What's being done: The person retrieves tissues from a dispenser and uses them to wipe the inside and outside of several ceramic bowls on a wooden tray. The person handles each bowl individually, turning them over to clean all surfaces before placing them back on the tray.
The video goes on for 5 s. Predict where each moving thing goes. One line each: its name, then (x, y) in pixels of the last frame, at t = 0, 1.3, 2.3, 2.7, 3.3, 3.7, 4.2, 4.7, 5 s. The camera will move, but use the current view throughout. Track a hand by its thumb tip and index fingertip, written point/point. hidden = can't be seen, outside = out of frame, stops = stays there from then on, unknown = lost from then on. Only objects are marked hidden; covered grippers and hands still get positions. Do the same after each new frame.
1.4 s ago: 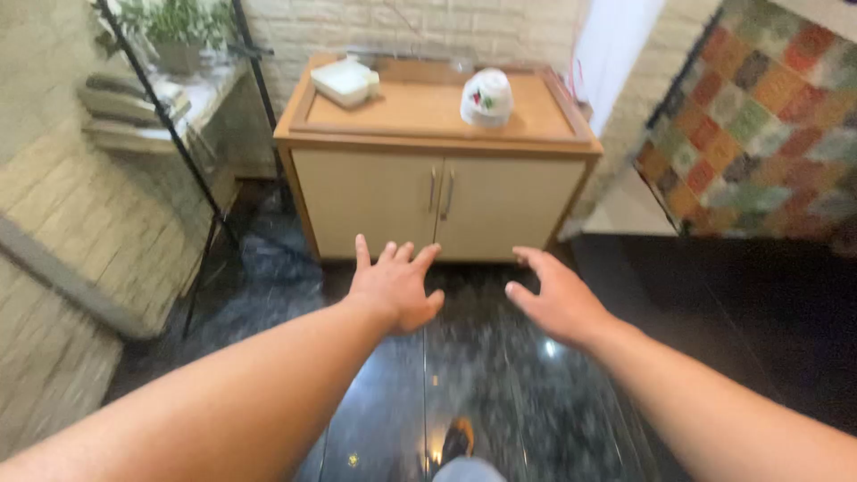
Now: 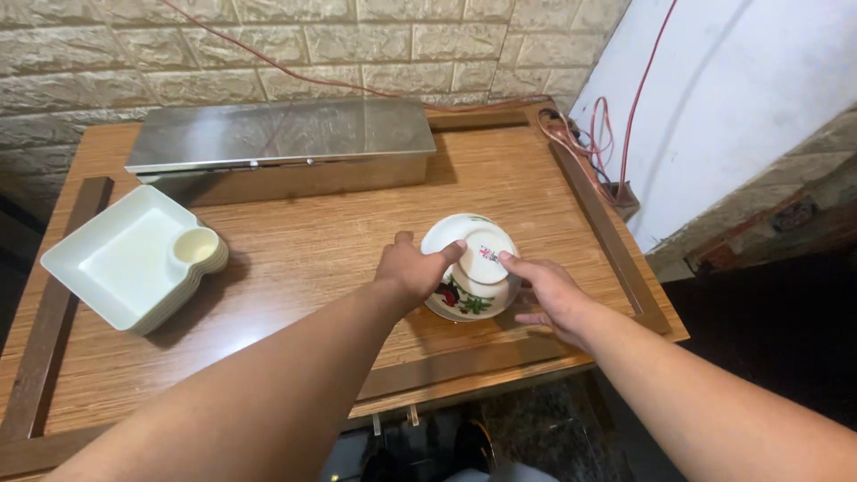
white ceramic rooster bowl: (470, 262) (494, 237) (489, 199) (422, 199) (383, 217) (382, 222) (392, 225) (401, 229) (396, 247)
white ceramic rooster bowl: hidden (498, 280) (498, 280) (498, 280) (491, 278) (492, 276) (488, 269) (490, 264) (510, 262)
left hand: (463, 247)/(404, 236) (468, 214)/(435, 235) (441, 150)/(463, 213) (379, 203)/(396, 210) (343, 232)/(350, 225) (340, 234)/(349, 229) (352, 235)/(358, 233) (360, 238)/(371, 231) (356, 253)/(362, 250)
right hand: (505, 252)/(510, 265) (510, 223)/(525, 240) (488, 243)/(527, 193) (523, 245)/(572, 228) (513, 263)/(513, 276) (518, 260)/(519, 276) (500, 249)/(514, 270) (506, 245)/(520, 261) (520, 235)/(523, 249)

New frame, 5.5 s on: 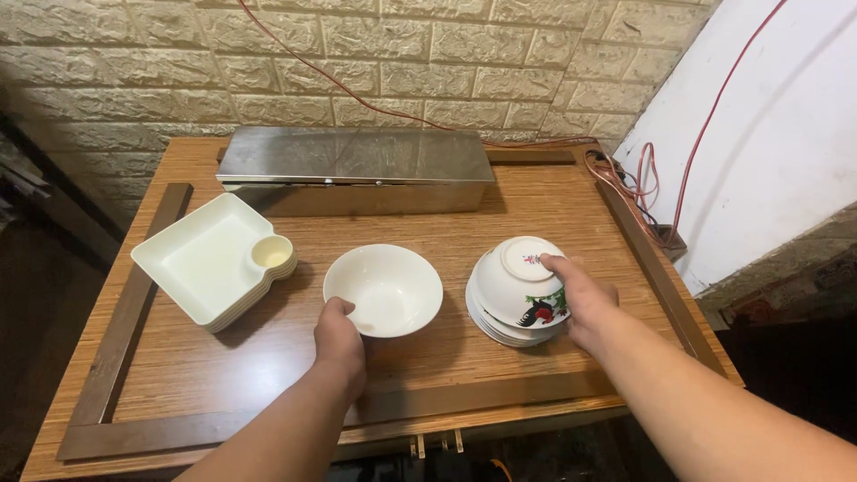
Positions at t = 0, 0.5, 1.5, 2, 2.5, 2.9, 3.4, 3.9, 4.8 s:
white ceramic rooster bowl: (383, 291) (387, 298) (374, 339) hidden hidden hidden hidden hidden hidden
white ceramic rooster bowl: (522, 284) (529, 294) (535, 336) hidden hidden hidden hidden hidden hidden
left hand: (346, 302)/(360, 304) (346, 301)/(346, 307) outside outside unknown
right hand: (541, 258)/(550, 271) (558, 274)/(569, 293) (575, 447)/(586, 464) outside unknown

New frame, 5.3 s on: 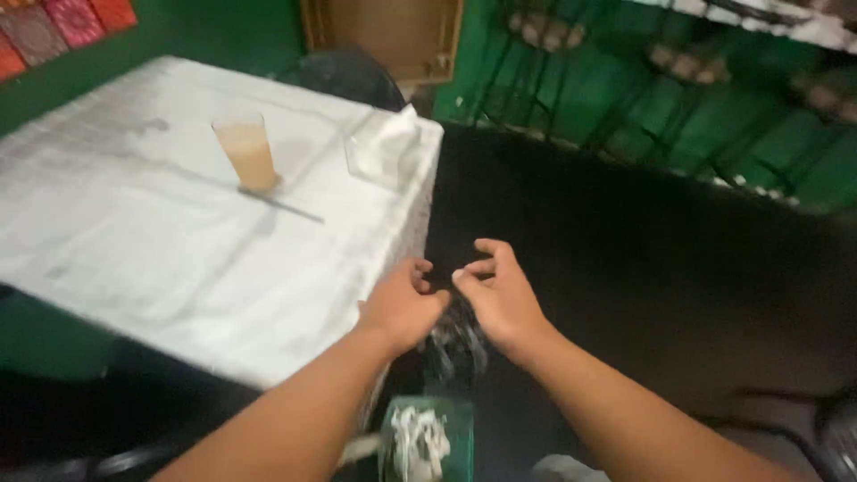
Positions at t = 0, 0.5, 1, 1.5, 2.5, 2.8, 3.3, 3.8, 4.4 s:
clear plastic tissue box: (383, 155) (383, 155) (383, 155) (305, 133) (342, 474) outside hidden hidden hidden
white tissue: (399, 127) (399, 127) (399, 127) (315, 107) (333, 472) outside hidden hidden hidden
left hand: (444, 292)/(422, 266) (405, 124)/(324, 108) (362, 94)/(311, 101) (311, 111)/(302, 140) outside outside unknown
right hand: (455, 273)/(473, 243) (420, 88)/(426, 91) (371, 64)/(371, 86) (348, 67)/(351, 80) (321, 392)/(308, 417) outside unknown

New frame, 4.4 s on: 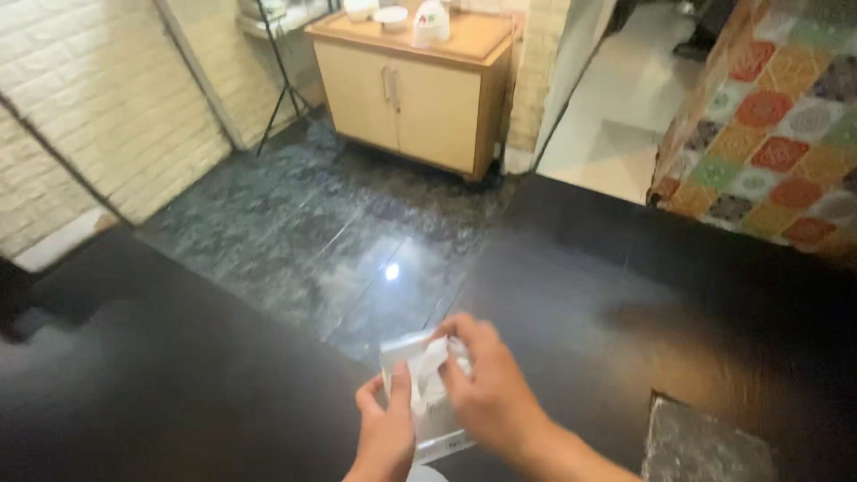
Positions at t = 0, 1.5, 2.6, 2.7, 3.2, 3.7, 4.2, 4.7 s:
clear plastic tissue box: (426, 396) (446, 28) (451, 17) (449, 20) outside stops
white tissue: (431, 368) (450, 8) outside outside outside outside outside outside
left hand: (399, 362)/(385, 373) (435, 34)/(426, 57) (448, 25)/(450, 40) (447, 29)/(447, 41) (457, 2)/(451, 15) outside outside outside/(468, 8)
right hand: (441, 351)/(436, 333) (451, 15)/(453, 21) (464, 2)/(468, 3) outside (479, 3)/(475, 5) outside outside outside

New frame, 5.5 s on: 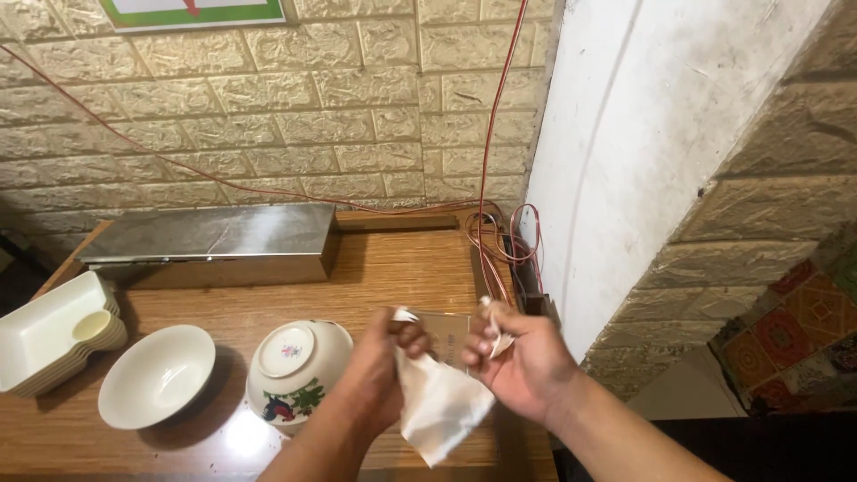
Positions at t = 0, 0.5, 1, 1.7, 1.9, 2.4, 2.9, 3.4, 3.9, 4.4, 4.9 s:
white ceramic rooster bowl: (157, 376) (157, 376) (157, 376) (157, 376) (157, 376) (157, 376) (157, 376) (157, 376) (244, 325) (272, 290) (260, 241)
white tissue: (435, 399) (443, 325) (425, 334) (392, 325) (394, 326) (400, 330) (482, 340) stops
small torn piece of white tissue: (495, 331) (490, 308) (470, 328) (461, 338) (458, 336) (457, 335) (434, 325) (345, 306) (278, 316) (253, 215) (256, 260)
left hand: (393, 305)/(405, 334) (430, 335)/(434, 322) (426, 348)/(409, 332) (393, 334)/(381, 326) (394, 326)/(377, 328) (401, 332)/(382, 311) (392, 371)/(367, 337) (217, 374)/(173, 384) (207, 347)/(209, 353) (216, 271)/(244, 261) (198, 229)/(232, 210)
right hand: (493, 304)/(488, 314) (464, 324)/(464, 319) (451, 342)/(449, 336) (442, 355)/(449, 348) (439, 353)/(446, 347) (440, 355)/(447, 347) (437, 341)/(418, 325) (344, 311)/(348, 308) (275, 318)/(285, 318) (264, 230)/(265, 223) (237, 282)/(252, 276)

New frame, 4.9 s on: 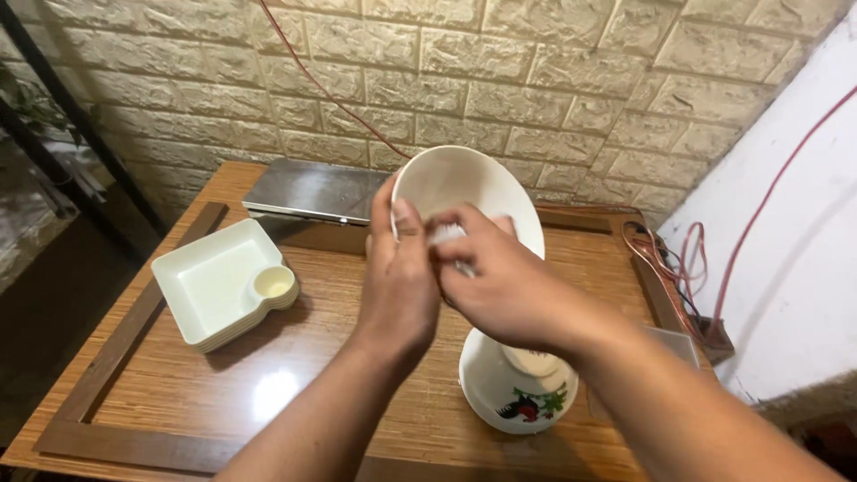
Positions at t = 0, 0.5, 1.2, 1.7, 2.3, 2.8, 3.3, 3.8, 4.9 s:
white ceramic rooster bowl: (466, 218) (445, 236) (367, 257) (300, 250) (270, 270) (401, 261) (435, 256) (447, 249) (236, 188)
small torn piece of white tissue: (450, 241) (424, 205) (382, 275) hidden hidden hidden hidden (407, 234) (376, 151)
left hand: (405, 197)/(408, 173) (382, 215)/(389, 183) (277, 244)/(298, 206) (182, 265)/(217, 217) (145, 299)/(182, 247) (306, 297)/(323, 233) (338, 300)/(358, 240) (266, 291)/(335, 216) (159, 186)/(216, 167)
right hand: (434, 267)/(433, 258) (454, 221)/(440, 206) (381, 216)/(380, 197) (312, 260)/(306, 252) (247, 353)/(262, 352) (412, 296)/(404, 292) (389, 273)/(389, 262) (417, 267)/(417, 264) (375, 174)/(386, 166)

